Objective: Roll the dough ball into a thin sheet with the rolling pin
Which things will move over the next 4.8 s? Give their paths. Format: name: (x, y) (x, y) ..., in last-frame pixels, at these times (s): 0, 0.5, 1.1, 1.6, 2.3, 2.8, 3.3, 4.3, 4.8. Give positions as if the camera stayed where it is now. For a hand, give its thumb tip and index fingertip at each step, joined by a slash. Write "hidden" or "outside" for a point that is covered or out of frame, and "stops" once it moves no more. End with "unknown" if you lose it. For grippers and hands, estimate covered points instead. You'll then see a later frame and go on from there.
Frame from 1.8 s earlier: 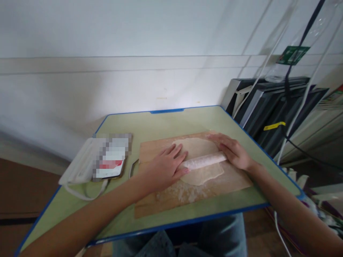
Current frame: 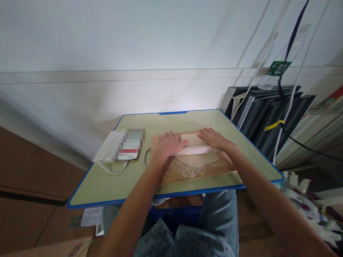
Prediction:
pale floured rolling pin: (193, 150) (192, 158) (193, 159) (193, 162) (193, 167) (193, 168) (193, 165) (193, 165) (192, 161)
left hand: (188, 141)/(180, 136) (185, 146)/(179, 140) (186, 147)/(178, 137) (185, 149)/(177, 137) (185, 155)/(179, 142) (186, 154)/(179, 140) (184, 150)/(177, 138) (186, 150)/(178, 139) unknown

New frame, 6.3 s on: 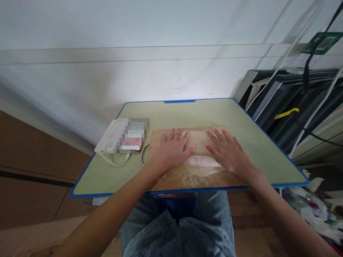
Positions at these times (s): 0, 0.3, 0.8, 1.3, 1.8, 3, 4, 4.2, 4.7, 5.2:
pale floured rolling pin: (201, 161) (200, 155) (199, 155) (199, 155) (198, 155) (196, 163) (194, 158) stops
left hand: (193, 146)/(187, 131) (189, 136)/(180, 122) (188, 136)/(181, 124) (188, 137)/(181, 127) (188, 137)/(181, 129) (192, 144)/(183, 131) (187, 140)/(181, 130) (187, 137)/(181, 128) (186, 140)/(179, 129) (187, 140)/(181, 131)
right hand: (208, 146)/(208, 132) (206, 138)/(206, 128) (207, 139)/(207, 129) (207, 139)/(209, 129) (206, 141)/(206, 131) (206, 151)/(204, 137) (204, 147)/(205, 133) (203, 143)/(205, 132) stops

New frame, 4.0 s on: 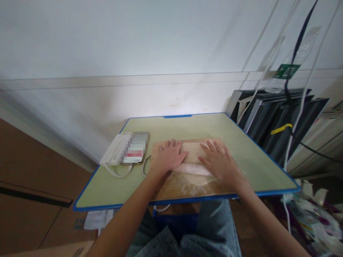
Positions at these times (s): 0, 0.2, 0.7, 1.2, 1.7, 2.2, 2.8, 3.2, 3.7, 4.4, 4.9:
pale floured rolling pin: (193, 169) (194, 168) (193, 168) (192, 169) (192, 171) (192, 172) (191, 167) (191, 167) (191, 168) (195, 176) (194, 171)
left hand: (186, 152)/(180, 143) (185, 149)/(180, 141) (185, 152)/(178, 142) (185, 152)/(180, 144) (186, 154)/(181, 146) (186, 154)/(181, 145) (186, 151)/(180, 143) (186, 151)/(180, 143) (185, 151)/(179, 143) (190, 163)/(185, 149) (188, 158)/(182, 146)
right hand: (201, 158)/(201, 145) (201, 155)/(202, 144) (199, 156)/(199, 146) (200, 156)/(200, 146) (201, 159)/(199, 147) (200, 159)/(199, 146) (199, 154)/(199, 143) (199, 155)/(199, 144) (198, 153)/(199, 144) (204, 164)/(197, 152) (201, 162)/(195, 150)

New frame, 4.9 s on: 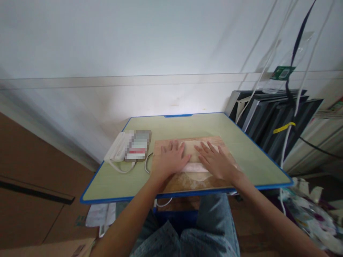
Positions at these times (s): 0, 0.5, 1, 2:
right hand: (201, 159)/(195, 148) (200, 158)/(196, 147) (207, 145)/(205, 139) (208, 148)/(205, 140)

